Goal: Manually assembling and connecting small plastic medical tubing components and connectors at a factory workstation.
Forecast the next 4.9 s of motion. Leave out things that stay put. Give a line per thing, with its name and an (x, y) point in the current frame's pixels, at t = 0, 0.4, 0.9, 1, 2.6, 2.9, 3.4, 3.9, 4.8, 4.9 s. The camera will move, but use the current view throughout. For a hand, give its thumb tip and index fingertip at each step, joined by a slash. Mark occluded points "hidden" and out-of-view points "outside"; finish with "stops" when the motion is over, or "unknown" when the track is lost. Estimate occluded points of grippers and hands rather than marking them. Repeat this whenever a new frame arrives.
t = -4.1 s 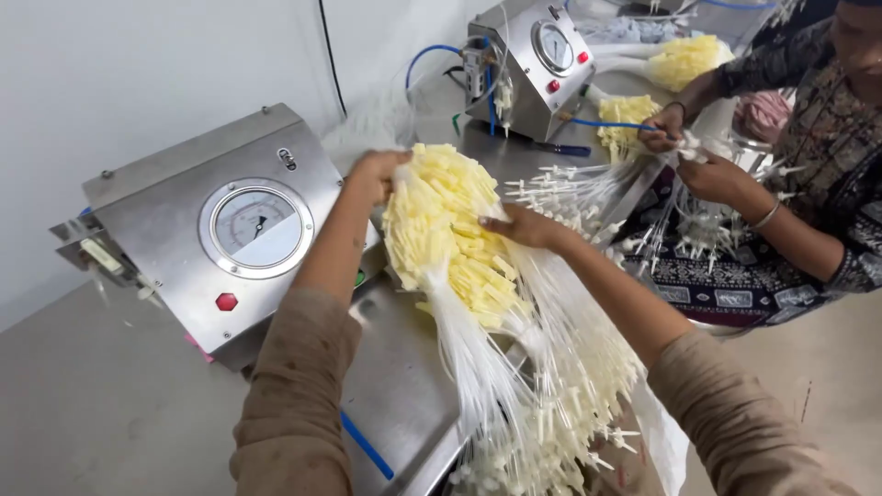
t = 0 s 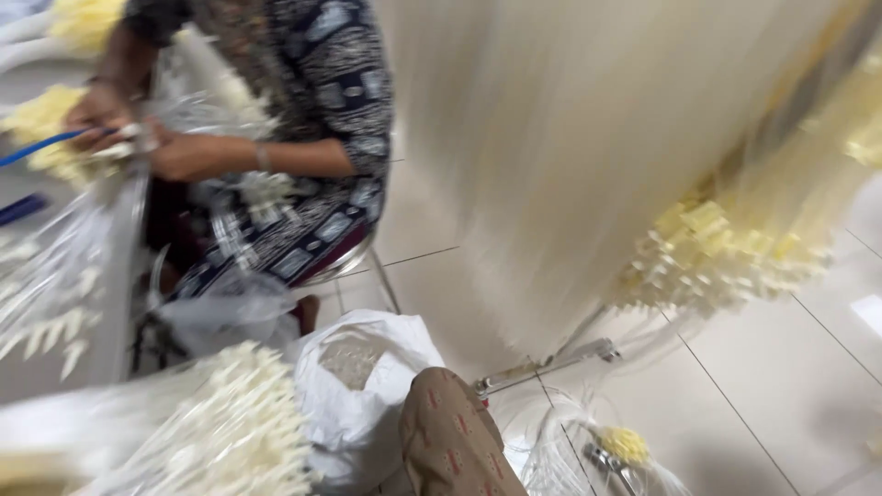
dark blue thread snips: (19, 209) (19, 209) (19, 209) (19, 209) (25, 288) (99, 282) (270, 447) outside outside outside

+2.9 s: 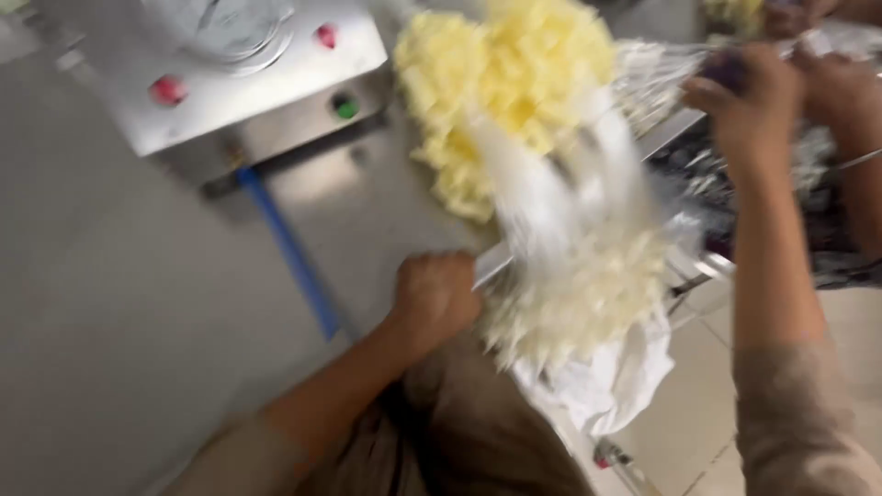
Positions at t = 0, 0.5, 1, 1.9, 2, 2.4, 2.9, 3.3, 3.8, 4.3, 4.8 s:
dark blue thread snips: (722, 69) (692, 265) (496, 167) (558, 135) (556, 133) (528, 135) (576, 166) (531, 219) (571, 206) (671, 126) (635, 104)
left hand: (476, 285)/(462, 283) (518, 285)/(477, 275) (597, 316)/(528, 274) (503, 160)/(493, 123) (500, 158)/(493, 125) (495, 157)/(488, 136) (489, 174)/(463, 161) (505, 149)/(512, 134) (548, 216)/(539, 214) (549, 224)/(538, 217) (533, 239)/(527, 231)
right hand: (689, 87)/(706, 73) (664, 266)/(663, 261) (498, 192)/(511, 135) (556, 152)/(557, 140) (552, 149)/(552, 142) (530, 153)/(548, 148) (554, 179)/(551, 168) (530, 245)/(527, 226) (568, 220)/(582, 216) (651, 139)/(675, 125) (662, 136)/(661, 111)

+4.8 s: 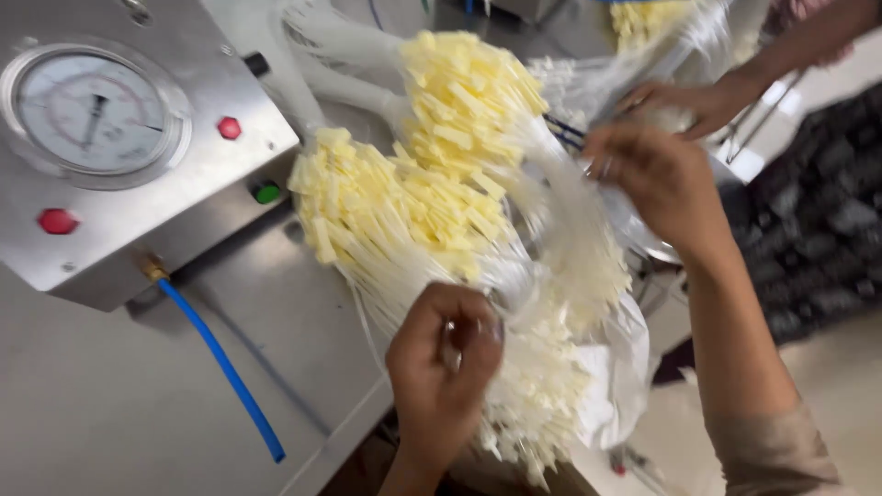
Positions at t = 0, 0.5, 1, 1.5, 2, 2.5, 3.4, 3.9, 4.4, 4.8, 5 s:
bundle of clear tubes with yellow tags and white connectors: (351, 200) (351, 200) (351, 200) (351, 200) (369, 178) (393, 208) (375, 208) (399, 222) (376, 241) (394, 252) (370, 242)
dark blue thread snips: (566, 135) (575, 156) stops
left hand: (504, 329)/(496, 323) (626, 352)/(629, 347) (662, 321)/(627, 312) (452, 443)/(388, 400) (562, 361)/(514, 302) (464, 362)/(440, 325) (475, 360)/(450, 324) (462, 400)/(425, 328) (442, 390)/(414, 338) (449, 395)/(417, 338) (454, 376)/(435, 326)
right hand: (600, 162)/(594, 138) (660, 373)/(658, 348) (656, 325)/(657, 296) (542, 329)/(535, 309) (490, 277)/(506, 247) (536, 318)/(524, 298) (497, 367)/(480, 345) (592, 406)/(575, 383) (506, 384)/(491, 368) (550, 448)/(522, 403) (499, 378)/(495, 315)

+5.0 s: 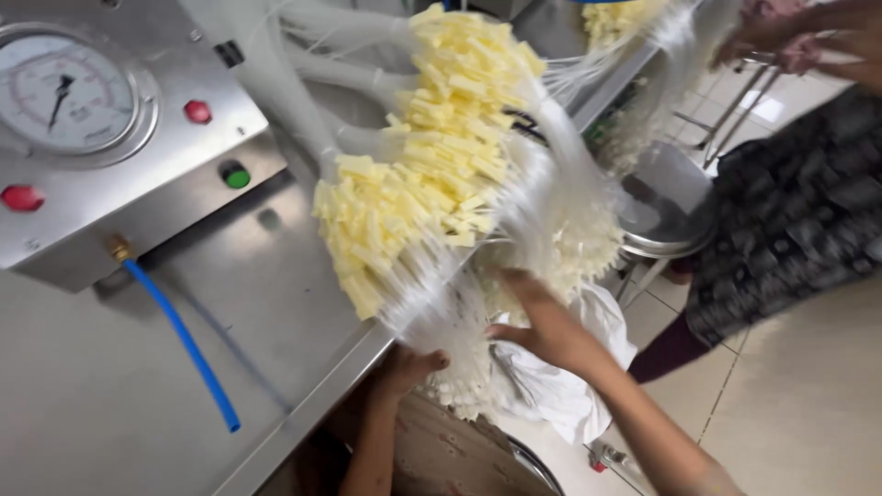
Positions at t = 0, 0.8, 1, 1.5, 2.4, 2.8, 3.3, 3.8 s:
bundle of clear tubes with yellow tags and white connectors: (372, 231) (405, 179) (416, 167) (674, 106) (559, 175) (555, 200) (522, 201) (546, 219)
left hand: (449, 360)/(433, 316) (541, 203)/(551, 186) (566, 172)/(565, 154) (608, 315)/(614, 275) (394, 293)/(395, 234) (392, 305)/(400, 251) (410, 335)/(391, 254) (359, 324)/(363, 264)
right hand: (485, 350)/(483, 294) (549, 413)/(508, 324) (656, 238)/(555, 190) (807, 149)/(789, 126) (605, 139)/(622, 112) (586, 240)/(587, 206) (460, 130)/(471, 94) (572, 134)/(587, 62)

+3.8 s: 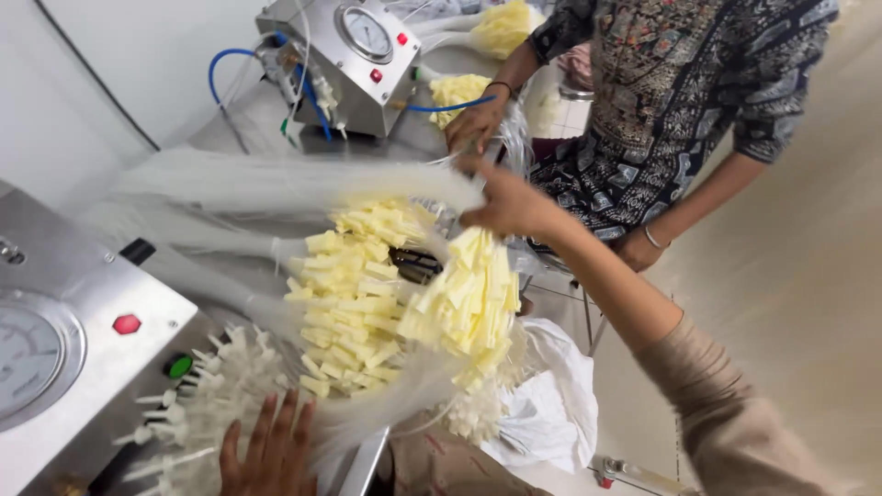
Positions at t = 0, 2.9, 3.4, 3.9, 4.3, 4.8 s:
bundle of clear tubes with yellow tags and white connectors: (466, 306) (503, 344) stops
small bunch of clear tubes with white connectors: hidden (285, 325) (579, 296) (509, 397) (456, 475) (415, 403)
right hand: (464, 226)/(456, 164) (323, 354)/(337, 363) (580, 259)/(586, 279) unknown

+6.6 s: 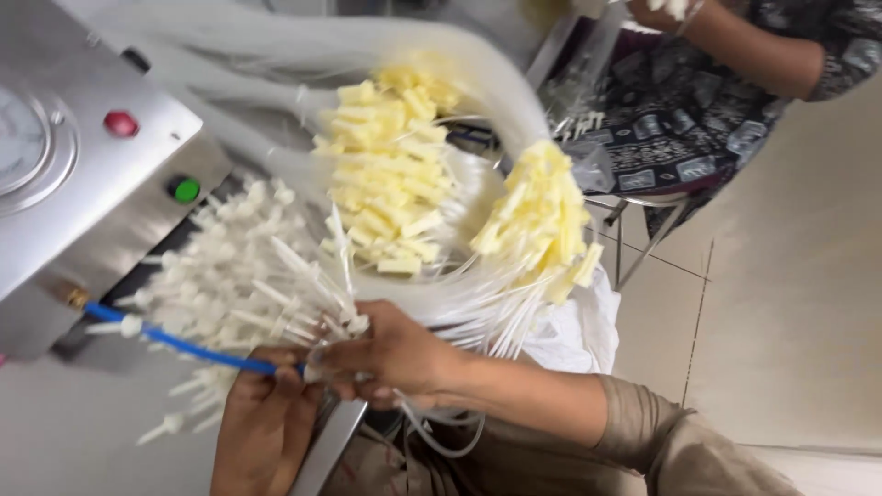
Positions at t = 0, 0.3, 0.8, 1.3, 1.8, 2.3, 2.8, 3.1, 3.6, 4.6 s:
blue air hose of the pressure tester: (186, 347) (172, 349) (140, 376) (149, 365) (150, 369) (134, 387) (112, 401) (116, 397) (120, 397) (126, 394)
small bunch of clear tubes with white connectors: (328, 303) (327, 306) (434, 303) (394, 313) (417, 329) (364, 355) (328, 343) (360, 324) (434, 311) (412, 354)
left hand: (292, 368)/(294, 361) (278, 368)/(281, 361) (278, 366)/(286, 360) (280, 362)/(288, 358) (287, 359)/(290, 363) (284, 361)/(283, 364) (282, 364)/(284, 359) (280, 368)/(278, 360) (275, 367)/(276, 368) (274, 367)/(273, 368)
right hand: (319, 354)/(320, 344) (331, 363)/(322, 338) (416, 401)/(398, 366) (379, 380)/(362, 357) (413, 390)/(404, 378) (373, 400)/(354, 407) (345, 381)/(374, 391) (351, 358)/(336, 380) (428, 407)/(421, 390) (415, 409)/(412, 403)

